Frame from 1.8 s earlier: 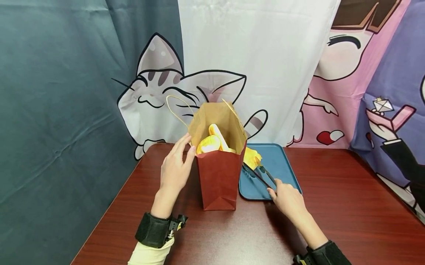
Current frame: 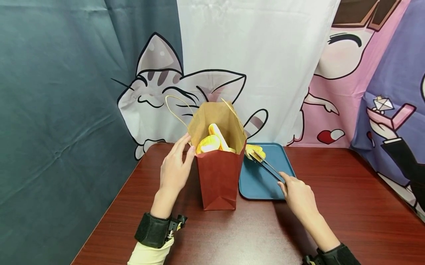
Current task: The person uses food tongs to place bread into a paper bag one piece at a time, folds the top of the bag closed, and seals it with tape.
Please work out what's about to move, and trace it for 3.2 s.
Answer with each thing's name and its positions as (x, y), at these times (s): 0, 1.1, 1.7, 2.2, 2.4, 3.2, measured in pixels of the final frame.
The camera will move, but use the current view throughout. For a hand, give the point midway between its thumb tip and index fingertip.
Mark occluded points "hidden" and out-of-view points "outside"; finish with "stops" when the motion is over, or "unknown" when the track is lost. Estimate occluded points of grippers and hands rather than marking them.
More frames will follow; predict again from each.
metal food tongs: (270, 169) (273, 153) (277, 145) (279, 138) (278, 136) (273, 141)
yellow bread piece: (255, 152) (257, 130) (257, 119) (253, 101) (249, 98) (203, 131)
right hand: (273, 177) (281, 167) (285, 161) (288, 154) (287, 155) (278, 157)

